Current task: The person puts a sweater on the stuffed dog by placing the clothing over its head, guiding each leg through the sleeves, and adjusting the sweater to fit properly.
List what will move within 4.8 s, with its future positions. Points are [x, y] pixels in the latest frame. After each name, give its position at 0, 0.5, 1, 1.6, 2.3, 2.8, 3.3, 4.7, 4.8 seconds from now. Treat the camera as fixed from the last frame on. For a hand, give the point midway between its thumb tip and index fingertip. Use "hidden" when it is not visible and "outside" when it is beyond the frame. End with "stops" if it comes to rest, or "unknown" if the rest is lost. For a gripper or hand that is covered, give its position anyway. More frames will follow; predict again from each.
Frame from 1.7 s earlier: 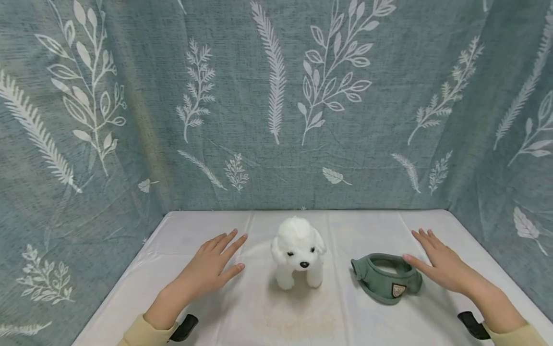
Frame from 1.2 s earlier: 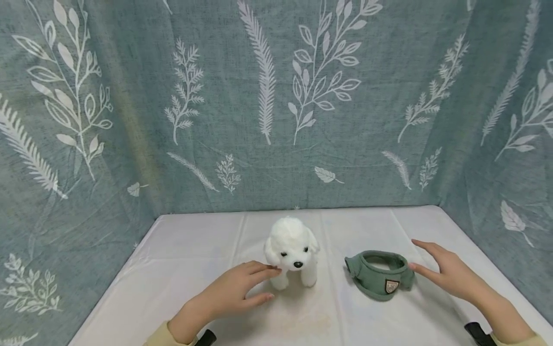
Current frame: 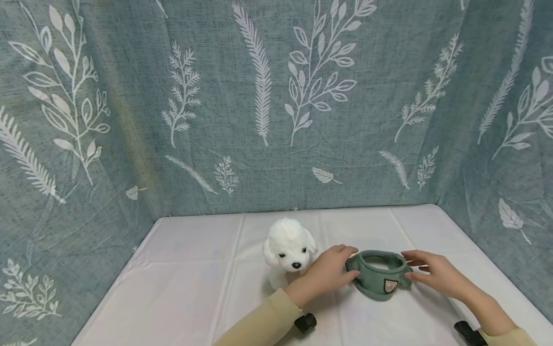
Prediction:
small green sweater with badge: [379, 275] [378, 275] [378, 277] [381, 276] [356, 248] [316, 234] [291, 230] [287, 238] [287, 238]
left hand: [346, 258] [340, 263] [342, 263] [345, 259] [319, 233] [278, 217] [253, 213] [249, 234] [249, 235]
right hand: [386, 261] [384, 266] [386, 269] [390, 262] [370, 234] [333, 218] [306, 212] [301, 224] [301, 224]

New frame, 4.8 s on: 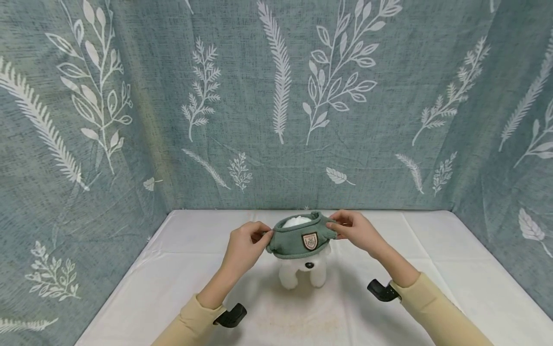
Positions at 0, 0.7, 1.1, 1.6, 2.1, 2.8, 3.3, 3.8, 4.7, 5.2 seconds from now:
small green sweater with badge: [301, 236] [299, 236] [299, 236] [298, 236] [297, 237] [298, 244] stops
left hand: [263, 231] [258, 241] [271, 259] [273, 254] [271, 254] [274, 258] [272, 263] [276, 255] [279, 248] [279, 250]
right hand: [315, 223] [325, 234] [315, 245] [309, 244] [309, 244] [314, 255] stops

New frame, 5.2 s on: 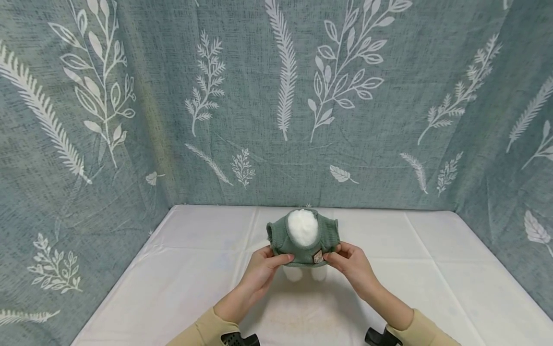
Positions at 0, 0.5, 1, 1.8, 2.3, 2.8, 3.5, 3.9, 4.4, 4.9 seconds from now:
left hand: [281, 248] [280, 249] [280, 250] [269, 222] [284, 226] [284, 226] [281, 229] stops
right hand: [317, 255] [319, 254] [318, 254] [316, 221] [300, 225] [305, 225] [306, 228] [307, 231] stops

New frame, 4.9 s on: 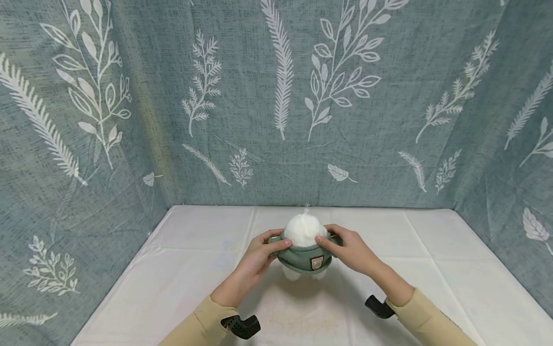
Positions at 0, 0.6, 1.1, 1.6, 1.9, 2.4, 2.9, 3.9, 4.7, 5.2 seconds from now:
small green sweater with badge: [304, 255] [306, 252] [309, 254] [309, 254] [309, 256] [309, 262] [308, 267] [306, 266] [304, 263] [304, 262]
left hand: [278, 233] [287, 221] [294, 225] stops
right hand: [306, 233] [320, 240] [302, 263] [298, 264] [299, 268] [298, 276] [298, 283] [296, 279] [301, 268] [321, 232]

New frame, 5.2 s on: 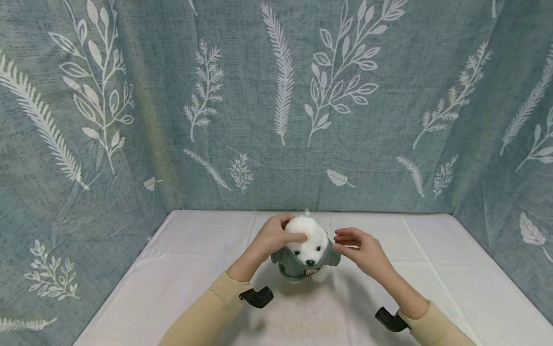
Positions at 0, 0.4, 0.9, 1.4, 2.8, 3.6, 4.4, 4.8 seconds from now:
left hand: [293, 229] [293, 227] [292, 229] [292, 229] [270, 234] [270, 245] stops
right hand: [321, 237] [318, 244] [323, 246] [320, 251] [290, 222] stops

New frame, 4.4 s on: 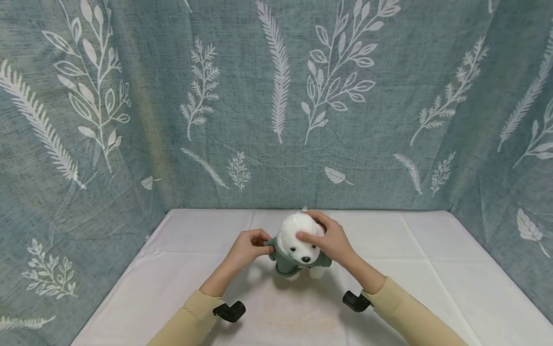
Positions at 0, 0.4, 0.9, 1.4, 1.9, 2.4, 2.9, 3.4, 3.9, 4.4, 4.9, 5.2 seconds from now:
small green sweater with badge: [298, 263] [300, 265] [300, 264] [301, 264] [302, 261] [301, 260] [302, 260] [301, 262] [301, 262] [302, 262] [309, 261] [313, 262]
left hand: [264, 244] [266, 247] [266, 244] [267, 243] [262, 242] [267, 238] [264, 240] [261, 230] [278, 231] [280, 229] [282, 226] [285, 226]
right hand: [288, 222] [288, 221] [296, 221] [318, 246] [325, 239] [316, 232] [316, 235] [321, 225] [305, 230] [305, 230] [309, 228] [311, 226]

